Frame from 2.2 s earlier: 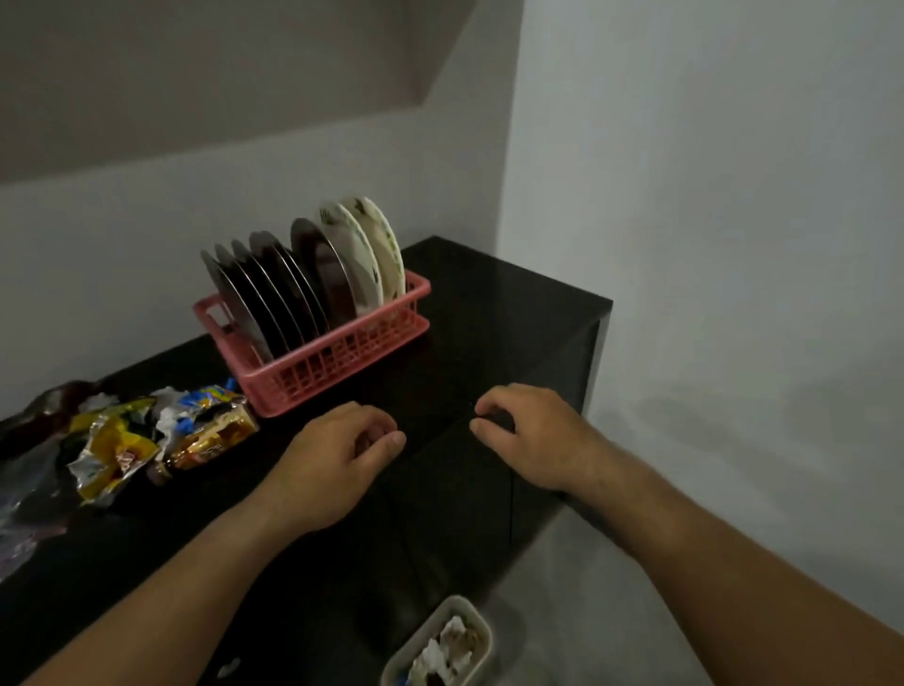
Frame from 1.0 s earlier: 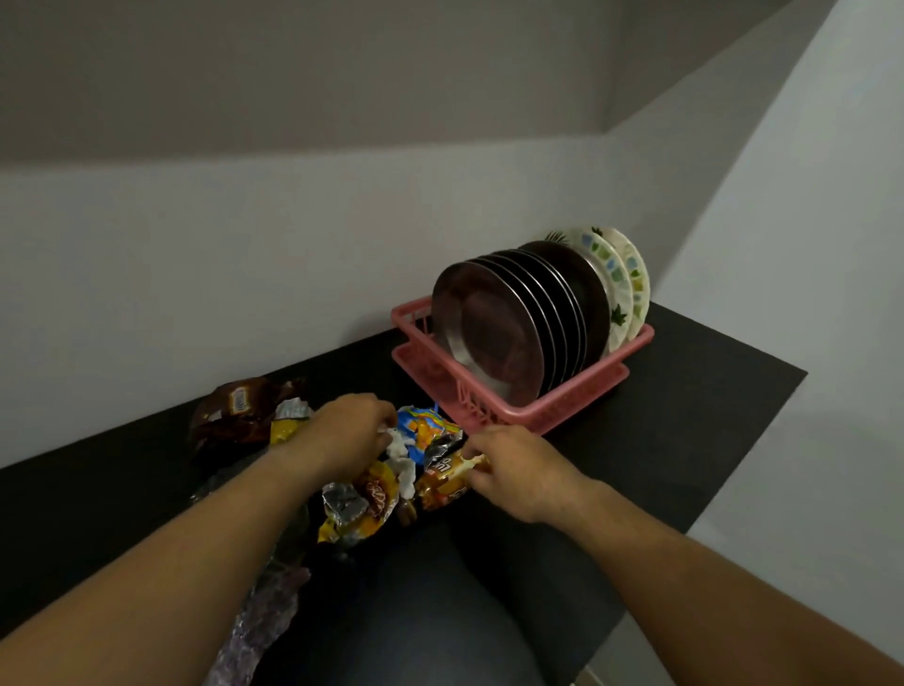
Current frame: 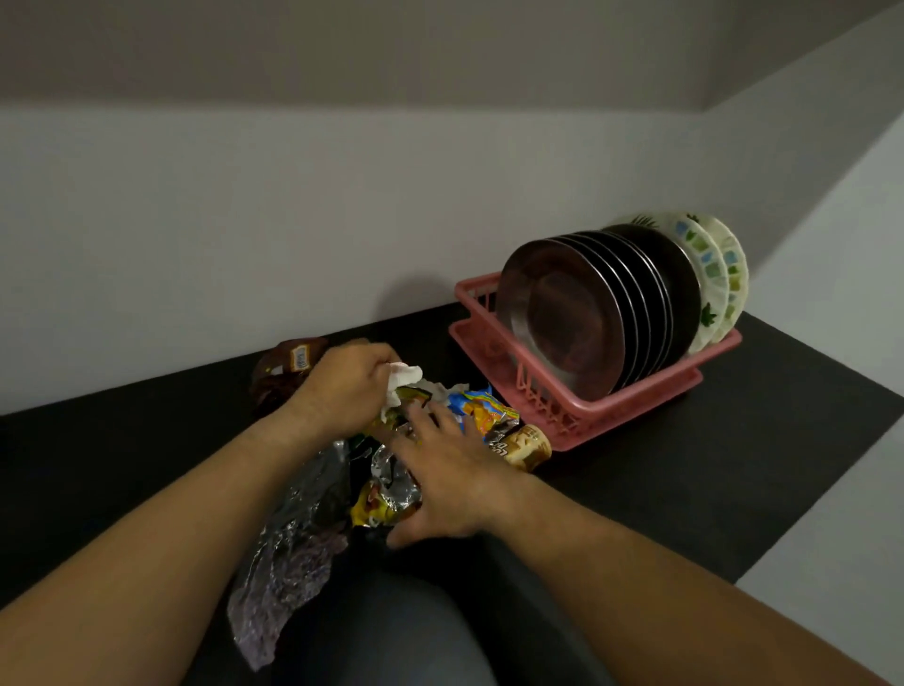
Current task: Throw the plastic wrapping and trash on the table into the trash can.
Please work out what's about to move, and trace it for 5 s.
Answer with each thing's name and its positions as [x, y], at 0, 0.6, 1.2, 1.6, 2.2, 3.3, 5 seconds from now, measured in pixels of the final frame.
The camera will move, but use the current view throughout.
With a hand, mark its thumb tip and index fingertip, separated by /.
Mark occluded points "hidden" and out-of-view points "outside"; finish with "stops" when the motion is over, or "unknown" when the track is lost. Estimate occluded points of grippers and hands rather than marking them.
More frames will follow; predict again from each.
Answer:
yellow foil snack wrapper: [384, 491] [421, 461] [563, 454] [598, 476] [666, 466] outside hidden
crumpled white tissue: [401, 379] [348, 387] [442, 456] [459, 436] [486, 406] hidden outside
left hand: [388, 355]/[405, 364] [373, 374]/[363, 386] [426, 415]/[444, 406] [451, 459]/[443, 449] [510, 421]/[503, 429] [867, 674]/outside outside
right hand: [390, 537]/[376, 424] [415, 455]/[428, 447] [567, 414]/[537, 410] [595, 502]/[564, 443] [649, 474]/[623, 427] outside unknown

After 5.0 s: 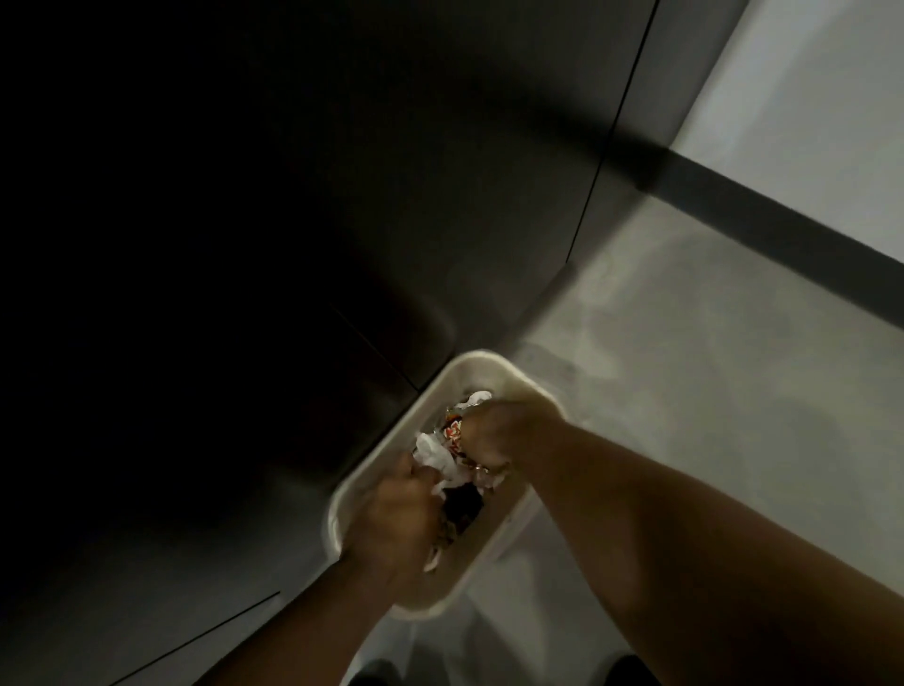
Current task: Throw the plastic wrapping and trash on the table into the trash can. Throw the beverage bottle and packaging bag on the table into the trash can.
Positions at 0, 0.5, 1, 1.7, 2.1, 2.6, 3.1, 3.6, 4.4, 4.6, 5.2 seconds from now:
yellow foil snack wrapper: hidden [469, 434] [486, 467] stops
left hand: [441, 485]/[445, 466] [465, 473]/[454, 460] unknown

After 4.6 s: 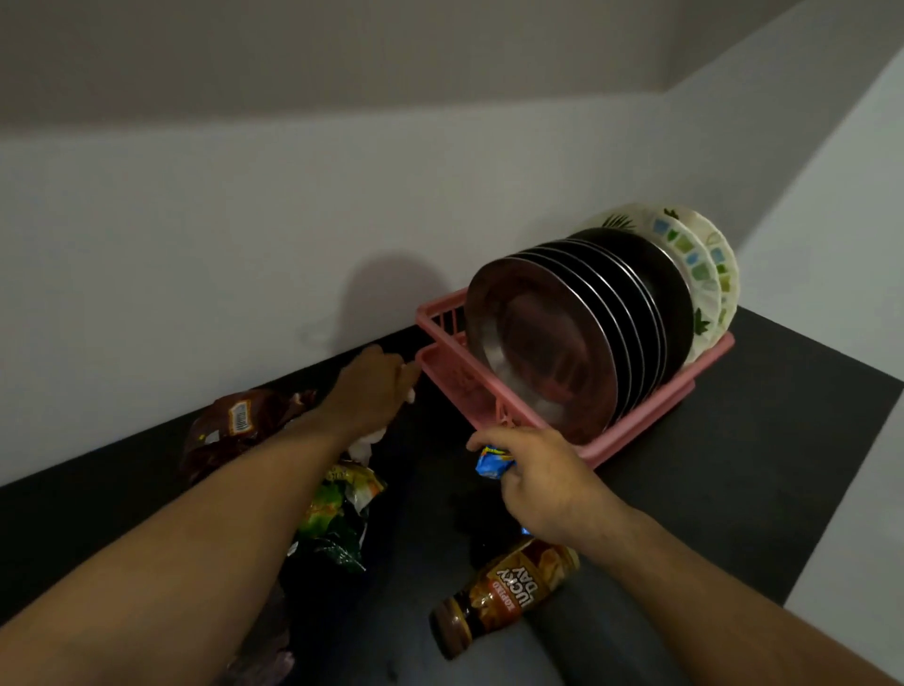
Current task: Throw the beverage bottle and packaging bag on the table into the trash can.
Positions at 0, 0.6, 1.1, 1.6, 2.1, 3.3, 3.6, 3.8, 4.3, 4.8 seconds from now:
blue snack wrapper: [494, 463] [556, 441] [680, 446] outside outside outside outside outside stops
crumpled white tissue: [370, 438] [394, 422] [511, 395] outside outside outside outside outside outside outside
left hand: [416, 363]/[403, 401] [405, 422]/[384, 424] [484, 376]/[514, 371] [739, 515]/[704, 528] outside outside outside outside outside outside
right hand: [513, 472]/[460, 444] [520, 427]/[540, 466] [614, 418]/[627, 440] [827, 565]/[811, 549] outside outside outside outside outside outside

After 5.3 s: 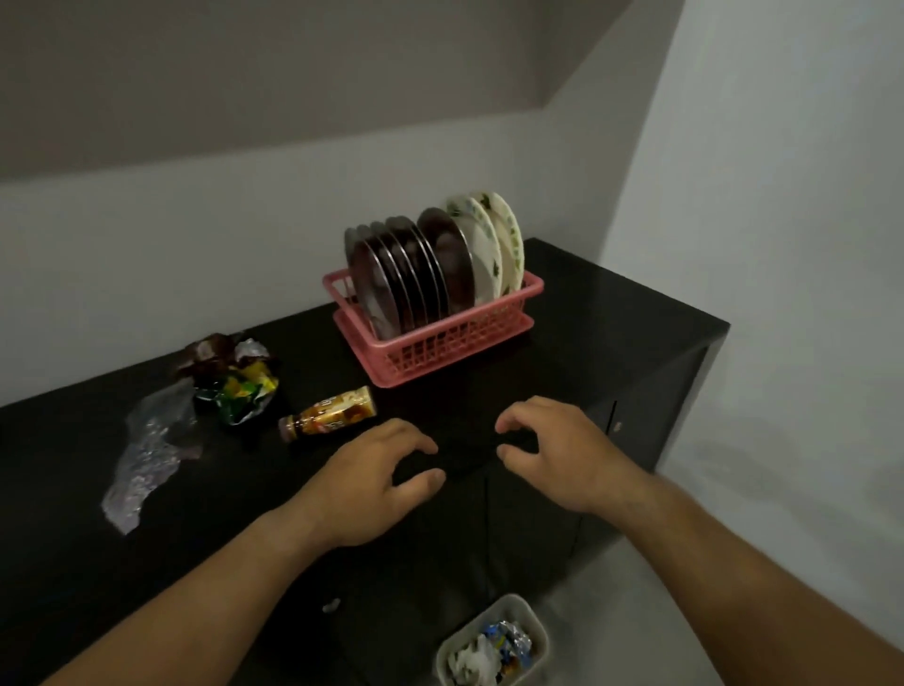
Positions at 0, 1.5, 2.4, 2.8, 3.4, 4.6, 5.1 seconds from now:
green and yellow snack bag: [243, 392] [221, 382] [213, 386] [289, 341] [518, 380] [555, 569] [527, 620]
clear plastic wrapping: [148, 453] [164, 453] [151, 391] [203, 397] [372, 394] [479, 558] [462, 652]
left hand: [445, 475]/[446, 443] [150, 434]/[153, 439] [159, 381]/[157, 365] [208, 350]/[235, 325] [426, 409]/[404, 390] [476, 556]/[485, 565] [465, 656]/[469, 646]
right hand: [493, 447]/[488, 426] [187, 400]/[214, 362] [182, 388]/[193, 387] [264, 346]/[260, 358] [468, 369]/[493, 392] [543, 573]/[545, 561] [523, 634]/[530, 600]

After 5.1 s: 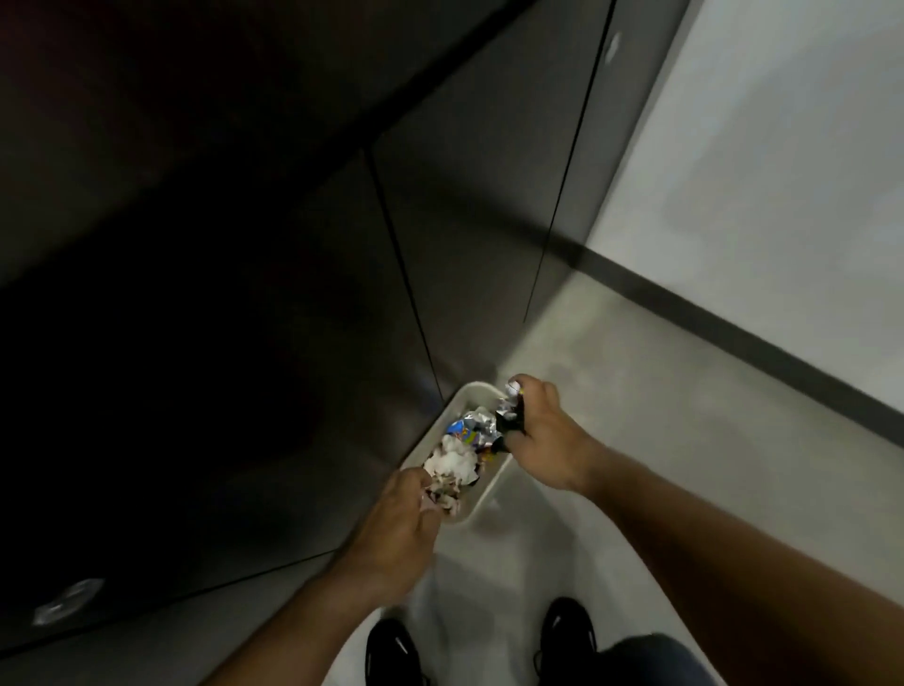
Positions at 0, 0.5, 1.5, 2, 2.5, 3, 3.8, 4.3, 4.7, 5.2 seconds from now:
green and yellow snack bag: [511, 413] [471, 445] [479, 443] stops
clear plastic wrapping: [429, 499] [426, 496] hidden hidden hidden [451, 461] stops
left hand: [434, 501]/[436, 481] [438, 501]/[429, 472] [475, 438]/[477, 419] [472, 450]/[473, 443] [476, 460]/[472, 456] [469, 424]/[467, 428] unknown
right hand: [512, 434]/[509, 386] [481, 422]/[475, 418] [525, 413]/[510, 409] [517, 415]/[506, 410] [511, 412]/[500, 411] [515, 388]/[503, 373] unknown

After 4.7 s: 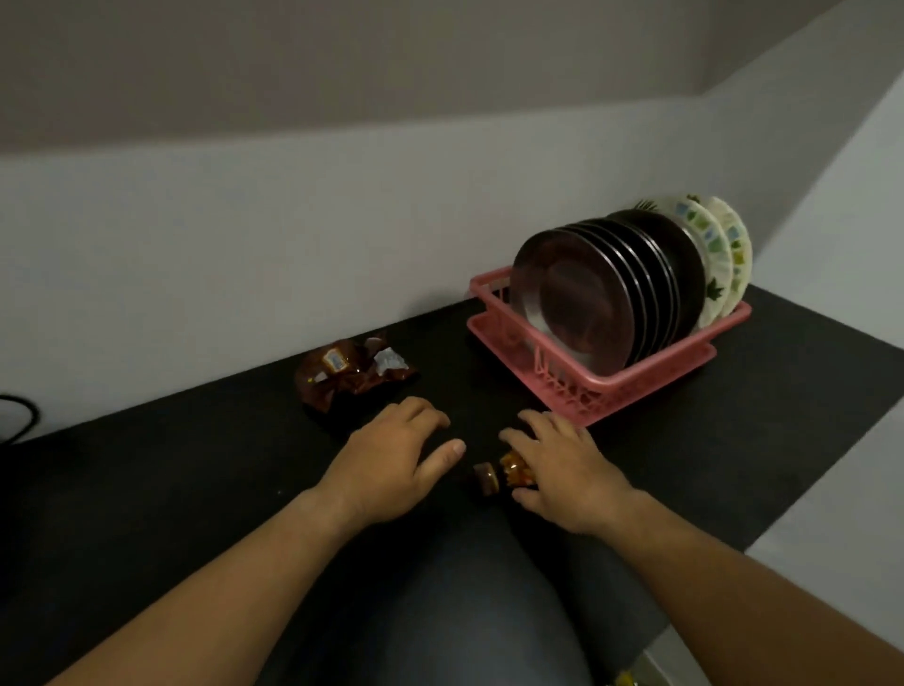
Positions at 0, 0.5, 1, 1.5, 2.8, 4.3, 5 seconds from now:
dark brown packaging bag: [350, 372] [373, 372] [387, 403] [430, 417] [601, 466] [657, 511] [727, 553]
small beverage bottle with brown cap: [520, 470] [511, 452] [534, 438] [597, 453] [773, 559] [715, 532] [767, 527]
left hand: [465, 441]/[456, 413] [395, 338]/[370, 324] [415, 402]/[397, 372] [424, 428]/[442, 386] [645, 480]/[619, 437] [720, 505]/[721, 507] [794, 627]/[775, 551]
right hand: [514, 491]/[497, 428] [479, 458]/[484, 420] [493, 439]/[504, 414] [557, 460]/[562, 410] [787, 591]/[770, 548] [703, 535]/[706, 496] [750, 545]/[756, 496]

